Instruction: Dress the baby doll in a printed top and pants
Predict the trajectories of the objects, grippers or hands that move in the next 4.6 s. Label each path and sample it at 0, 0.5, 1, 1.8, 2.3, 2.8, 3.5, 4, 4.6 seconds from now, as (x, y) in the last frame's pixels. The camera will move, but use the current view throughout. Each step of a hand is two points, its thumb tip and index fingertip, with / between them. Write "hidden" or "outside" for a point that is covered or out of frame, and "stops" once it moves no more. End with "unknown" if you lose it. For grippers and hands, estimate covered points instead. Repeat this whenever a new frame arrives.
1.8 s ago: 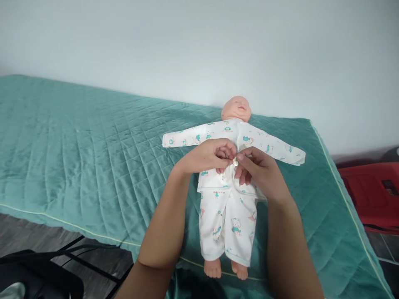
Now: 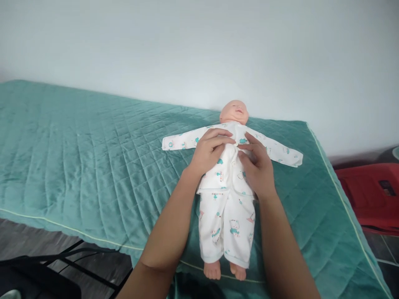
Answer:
left hand: (223, 142)/(236, 144) (238, 138)/(243, 126) (235, 139)/(240, 125) (235, 140)/(240, 127) (235, 141)/(238, 125) (235, 140)/(240, 126) (234, 141)/(240, 126) (232, 138)/(236, 125) (186, 149)/(184, 133)
right hand: (241, 154)/(238, 148) (235, 152)/(240, 134) (239, 136)/(234, 127) (241, 137)/(236, 130) (241, 138)/(240, 131) (241, 137)/(238, 129) (240, 137)/(236, 129) (244, 136)/(239, 129) (268, 153)/(274, 141)

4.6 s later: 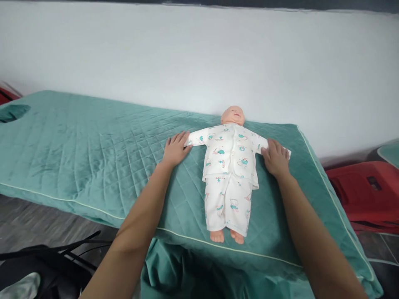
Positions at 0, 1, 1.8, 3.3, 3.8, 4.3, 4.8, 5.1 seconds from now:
left hand: (192, 145)/(191, 132) (170, 144)/(174, 134) (173, 141)/(175, 138) (208, 231)/(212, 223) (202, 233)/(206, 231) (208, 237)/(211, 228) (227, 226)/(227, 220) (228, 225)/(228, 219)
right hand: (262, 149)/(267, 140) (277, 155)/(284, 149) (274, 154)/(283, 148) (228, 227)/(222, 219) (230, 238)/(225, 237) (242, 245)/(237, 232) (243, 232)/(243, 226) (247, 234)/(244, 235)

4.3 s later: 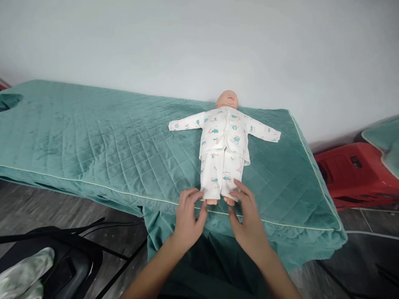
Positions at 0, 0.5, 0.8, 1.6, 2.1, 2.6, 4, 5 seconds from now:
left hand: (203, 201)/(205, 194) (220, 194)/(220, 189) (221, 193)/(221, 188) (215, 205)/(219, 198) (214, 202)/(214, 192) (211, 202)/(212, 197) (209, 207)/(218, 207) (220, 150)/(222, 146)
right hand: (232, 206)/(228, 195) (234, 199)/(234, 194) (237, 200)/(235, 200) (240, 206)/(238, 202) (227, 205)/(225, 192) (227, 201)/(223, 196) (230, 204)/(222, 206) (230, 147)/(226, 145)

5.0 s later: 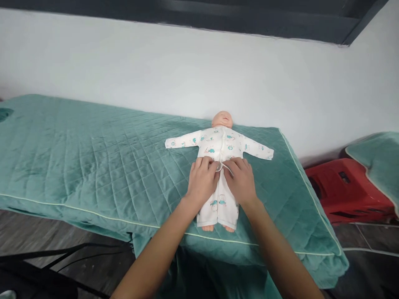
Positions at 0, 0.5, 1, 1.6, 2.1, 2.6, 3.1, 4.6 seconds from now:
left hand: (217, 170)/(219, 166) (205, 169)/(208, 167) (203, 146)/(208, 146) (207, 139)/(211, 139) (209, 135)/(214, 137) (209, 136)/(213, 137) (195, 133)/(200, 133) (168, 139)/(162, 136)
right hand: (226, 168)/(223, 165) (234, 171)/(234, 169) (243, 151)/(242, 151) (239, 147)/(237, 143) (241, 144)/(243, 142) (243, 143)/(242, 141) (251, 144)/(251, 141) unknown

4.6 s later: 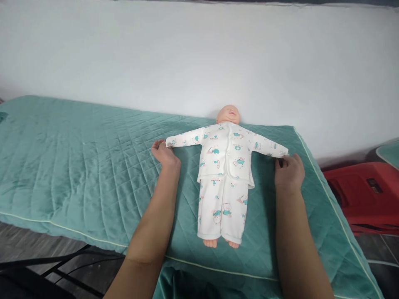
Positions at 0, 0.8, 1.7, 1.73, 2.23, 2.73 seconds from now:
left hand: (164, 144)/(157, 141) (216, 146)/(216, 137) (219, 148)/(220, 137) (219, 148)/(220, 137) (219, 144)/(218, 131) (193, 186)/(195, 170)

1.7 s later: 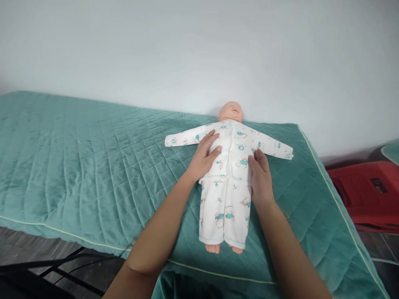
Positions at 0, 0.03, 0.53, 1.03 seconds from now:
left hand: (221, 148)/(223, 136) (221, 148)/(223, 136) (222, 143)/(221, 130) (195, 188)/(196, 171)
right hand: (251, 155)/(256, 149) (251, 155)/(256, 149) (253, 156)/(255, 151) (266, 174)/(271, 165)

